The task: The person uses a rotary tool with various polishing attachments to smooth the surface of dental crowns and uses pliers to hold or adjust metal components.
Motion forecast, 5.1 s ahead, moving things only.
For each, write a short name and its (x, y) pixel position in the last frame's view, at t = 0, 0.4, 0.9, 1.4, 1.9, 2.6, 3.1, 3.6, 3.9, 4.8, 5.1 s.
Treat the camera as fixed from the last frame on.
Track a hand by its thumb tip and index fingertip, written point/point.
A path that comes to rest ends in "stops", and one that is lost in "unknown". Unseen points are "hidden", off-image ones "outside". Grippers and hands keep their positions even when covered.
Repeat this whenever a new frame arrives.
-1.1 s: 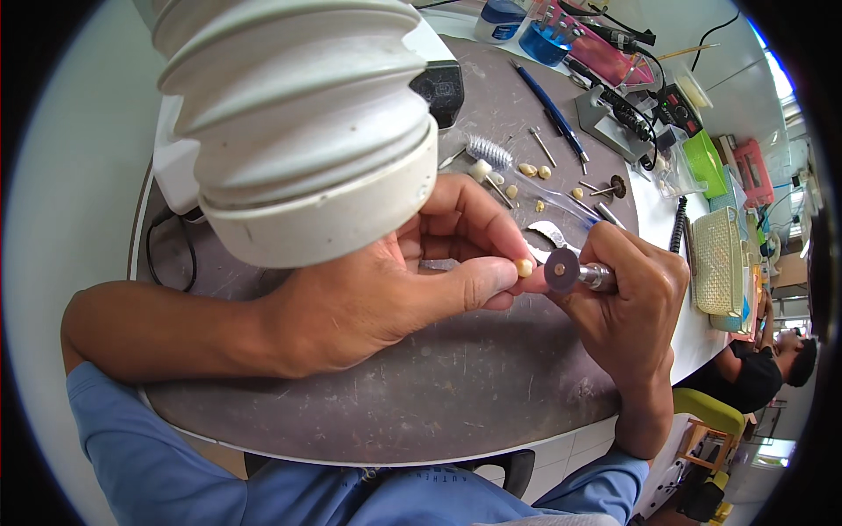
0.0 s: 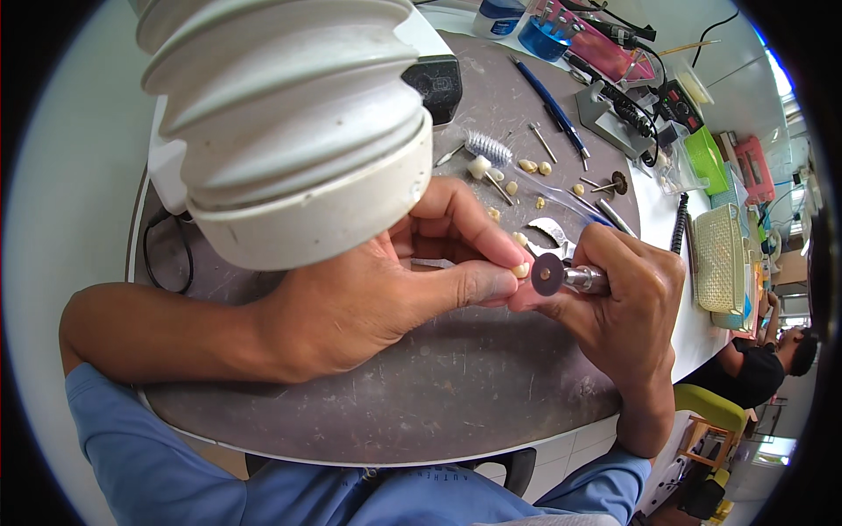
black and silver rotary handpiece: (592, 280) (587, 280) (588, 281) (592, 277) (725, 193) (662, 257) (672, 257) (652, 221) (655, 204) (636, 192) (631, 188)
ivory dental crown: (521, 270) (520, 271) (520, 272) (518, 269) (488, 249) (471, 256) stops
dark abrasive disc on mandrel: (547, 274) (543, 274) (542, 276) (546, 270) (739, 149) (729, 157) (762, 136) (613, 105) hidden hidden hidden
left hand: (514, 293)/(507, 261) (515, 293)/(507, 262) (517, 293)/(511, 261) (513, 290)/(506, 263) (472, 260)/(481, 245) (643, 317)/(649, 283) (648, 325)/(649, 294) (622, 87)/(610, 74) (565, 101)/(562, 95) (541, 115)/(553, 110) (542, 117)/(556, 112)
right hand: (505, 307)/(594, 281) (505, 307)/(591, 281) (507, 305)/(593, 284) (505, 305)/(592, 278) (701, 173)/(701, 214) (720, 218)/(660, 197) (712, 254)/(674, 204) (651, 177)/(627, 178) (649, 180)/(634, 192) (616, 202)/(622, 176) (614, 197)/(617, 174)

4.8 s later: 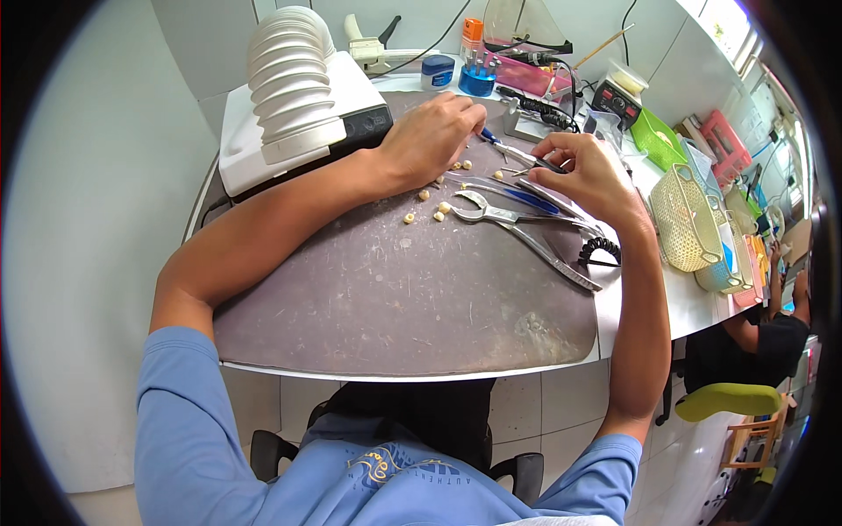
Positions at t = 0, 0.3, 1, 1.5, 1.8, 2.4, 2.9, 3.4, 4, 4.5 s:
black and silver rotary handpiece: (553, 168) (548, 167) (561, 151) (477, 221) (476, 215) (470, 220) (471, 210) (444, 209) (447, 208) (435, 203)
thin metal bur: hidden hidden hidden (405, 212) (396, 204) (403, 207) (403, 192) (395, 189) (393, 189) (385, 189)
left hand: (465, 134)/(471, 127) (465, 134)/(473, 128) (469, 121)/(470, 109) (400, 193)/(396, 196) (394, 182)/(393, 189) (397, 186)/(395, 196) (389, 184)/(396, 190) (382, 192)/(379, 185) (377, 187)/(373, 185) (383, 191)/(381, 185)
right hand: (534, 179)/(542, 161) (531, 175)/(537, 162) (542, 156)/(539, 138) (484, 239)/(464, 203) (482, 238)/(461, 199) (476, 239)/(457, 197) (475, 227)/(469, 191) (462, 233)/(471, 213) (468, 238)/(461, 202) (464, 234)/(457, 197)

